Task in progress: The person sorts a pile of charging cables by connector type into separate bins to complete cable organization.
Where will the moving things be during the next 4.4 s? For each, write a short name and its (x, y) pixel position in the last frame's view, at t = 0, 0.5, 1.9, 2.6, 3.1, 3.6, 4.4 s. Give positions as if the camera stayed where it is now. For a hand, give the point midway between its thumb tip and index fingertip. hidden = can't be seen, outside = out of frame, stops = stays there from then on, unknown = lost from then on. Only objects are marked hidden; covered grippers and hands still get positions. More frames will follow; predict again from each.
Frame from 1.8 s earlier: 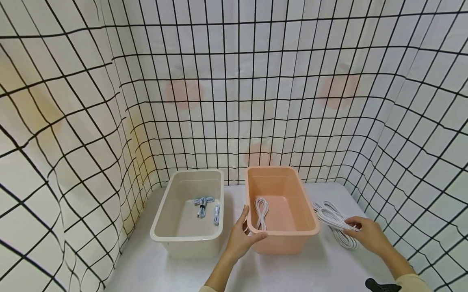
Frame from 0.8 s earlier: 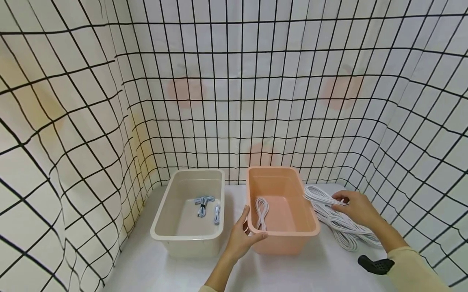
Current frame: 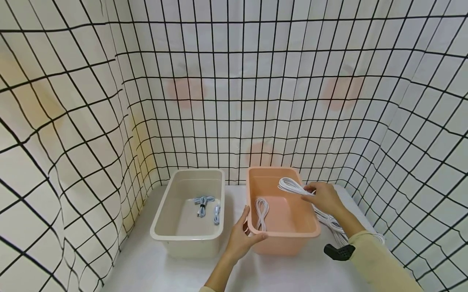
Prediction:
white coiled cable: (298, 189) (291, 192) (291, 215) stops
right hand: (305, 192) (294, 184) (302, 190) (314, 193) (325, 199) (342, 209) (354, 234)

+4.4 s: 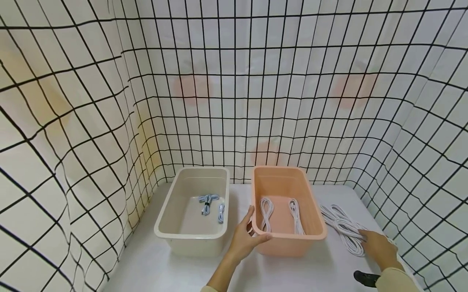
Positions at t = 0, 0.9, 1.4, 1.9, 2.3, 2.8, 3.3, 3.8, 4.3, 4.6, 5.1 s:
white coiled cable: (352, 227) (352, 228) (353, 227) (353, 220) (348, 212) (342, 201) (324, 191) (305, 184) (284, 217) stops
right hand: (363, 238) (362, 238) (361, 236) (358, 224) (355, 215) (349, 205) (330, 195) (311, 188) (302, 181) (305, 185) (309, 186)

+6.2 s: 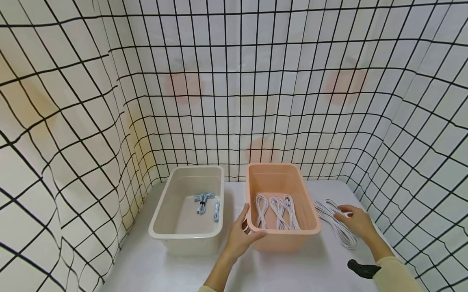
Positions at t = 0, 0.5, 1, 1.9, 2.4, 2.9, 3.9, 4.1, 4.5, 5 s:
white coiled cable: (337, 226) (337, 226) (337, 226) (338, 225) (341, 212) (339, 202) (317, 188) (310, 186) (300, 184) (275, 197)
right hand: (337, 210) (344, 232) (346, 232) (349, 230) (357, 219) (356, 209) (333, 195) (327, 192) (317, 189) (290, 188)

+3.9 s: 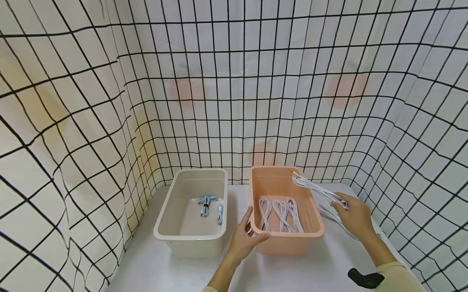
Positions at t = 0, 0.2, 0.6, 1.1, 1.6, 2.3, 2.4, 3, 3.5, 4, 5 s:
white coiled cable: (320, 191) (312, 188) (303, 186) (278, 199) (261, 213) stops
right hand: (336, 197) (329, 194) (320, 191) (293, 190) (291, 193) (302, 193) (305, 193) (321, 198) (339, 209) (350, 229) (351, 233)

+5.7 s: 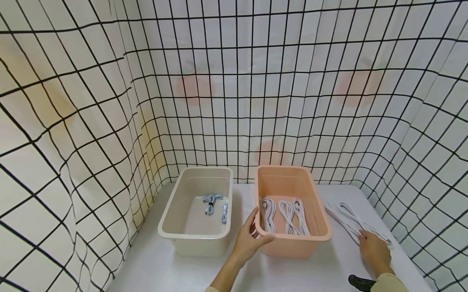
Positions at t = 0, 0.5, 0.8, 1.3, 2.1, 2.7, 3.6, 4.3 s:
white coiled cable: (345, 223) (345, 225) (343, 224) (352, 213) (354, 210) (343, 189) (309, 189) (277, 216)
right hand: (364, 234) (358, 238) (358, 238) (367, 226) (371, 216) (357, 197) (323, 195) (310, 186)

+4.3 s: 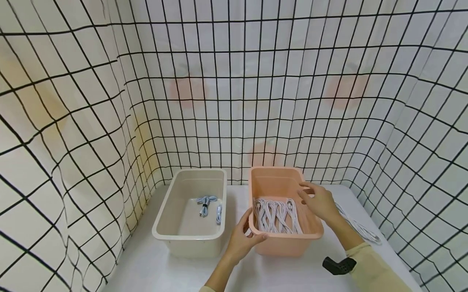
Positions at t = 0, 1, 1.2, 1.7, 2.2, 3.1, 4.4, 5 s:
white coiled cable: (356, 225) (356, 225) (356, 225) (356, 225) (356, 225) (345, 219) (342, 218) (339, 205)
right hand: (301, 186) (346, 201) (353, 206) (357, 215) (364, 224) (365, 236) (362, 227) (361, 216)

